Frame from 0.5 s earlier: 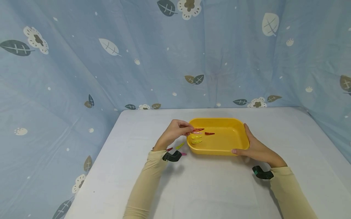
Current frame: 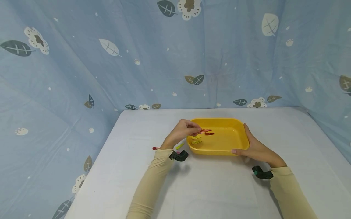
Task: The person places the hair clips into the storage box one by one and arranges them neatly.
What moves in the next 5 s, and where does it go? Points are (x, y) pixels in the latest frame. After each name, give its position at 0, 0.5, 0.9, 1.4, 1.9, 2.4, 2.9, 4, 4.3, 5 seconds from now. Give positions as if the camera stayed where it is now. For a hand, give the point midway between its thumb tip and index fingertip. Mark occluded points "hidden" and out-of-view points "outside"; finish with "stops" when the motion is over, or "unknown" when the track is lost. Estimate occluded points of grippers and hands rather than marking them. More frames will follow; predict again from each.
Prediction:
red hair clip: (206, 131) (210, 131) (212, 133) (212, 135) (211, 137) stops
left hand: (200, 131) (205, 132) (206, 134) (207, 135) (205, 137) (205, 138) (204, 138) (203, 127) (192, 125) (178, 136)

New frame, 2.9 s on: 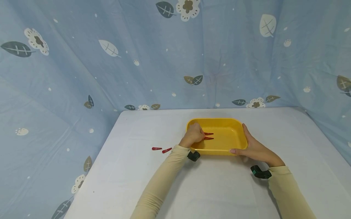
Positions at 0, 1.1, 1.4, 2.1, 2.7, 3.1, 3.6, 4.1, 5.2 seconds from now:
yellow hair clip: (179, 146) (179, 146) (179, 146) (179, 146) (179, 146) (179, 146) (179, 146) (179, 145) (175, 136)
left hand: (203, 138) (202, 127) (191, 125) (177, 136) (176, 145) (174, 150) (174, 150) (174, 149) (171, 140)

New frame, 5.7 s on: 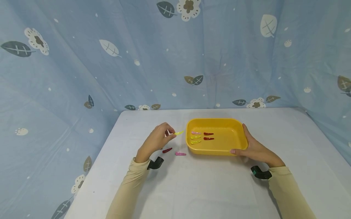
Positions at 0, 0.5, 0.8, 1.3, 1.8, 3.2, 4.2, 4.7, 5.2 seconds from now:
yellow hair clip: (179, 133) (186, 131) (190, 131) (195, 131) (201, 132) (209, 138) (210, 142) stops
left hand: (174, 137) (180, 135) (184, 134) (190, 134) (196, 135) (204, 140) (205, 143) stops

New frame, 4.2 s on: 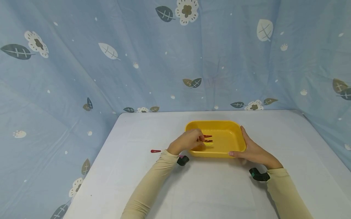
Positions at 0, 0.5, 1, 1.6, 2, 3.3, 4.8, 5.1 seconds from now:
left hand: (204, 145) (204, 145) (203, 146) (203, 146) (204, 146) (179, 131) (149, 148) (148, 151)

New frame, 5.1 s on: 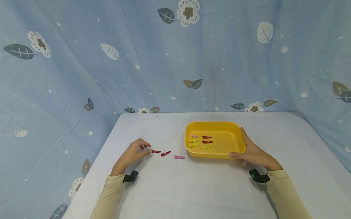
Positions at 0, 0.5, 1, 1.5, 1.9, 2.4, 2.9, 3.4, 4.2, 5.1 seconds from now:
red hair clip: (156, 151) (156, 152) (156, 151) (156, 151) (155, 149) (156, 148) (159, 144) (165, 140) (179, 133) (196, 129)
left hand: (149, 151) (150, 153) (150, 154) (150, 153) (149, 152) (150, 151) (154, 148) (160, 143) (174, 136) (191, 133)

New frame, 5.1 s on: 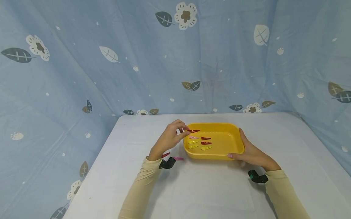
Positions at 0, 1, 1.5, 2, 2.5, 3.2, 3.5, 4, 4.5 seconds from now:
red hair clip: (194, 131) (206, 131) (212, 131) (216, 132) (219, 133) (220, 136) (219, 136) (218, 137) (214, 130)
left hand: (189, 134) (201, 134) (207, 134) (211, 134) (215, 135) (216, 137) (216, 138) (214, 139) (210, 132)

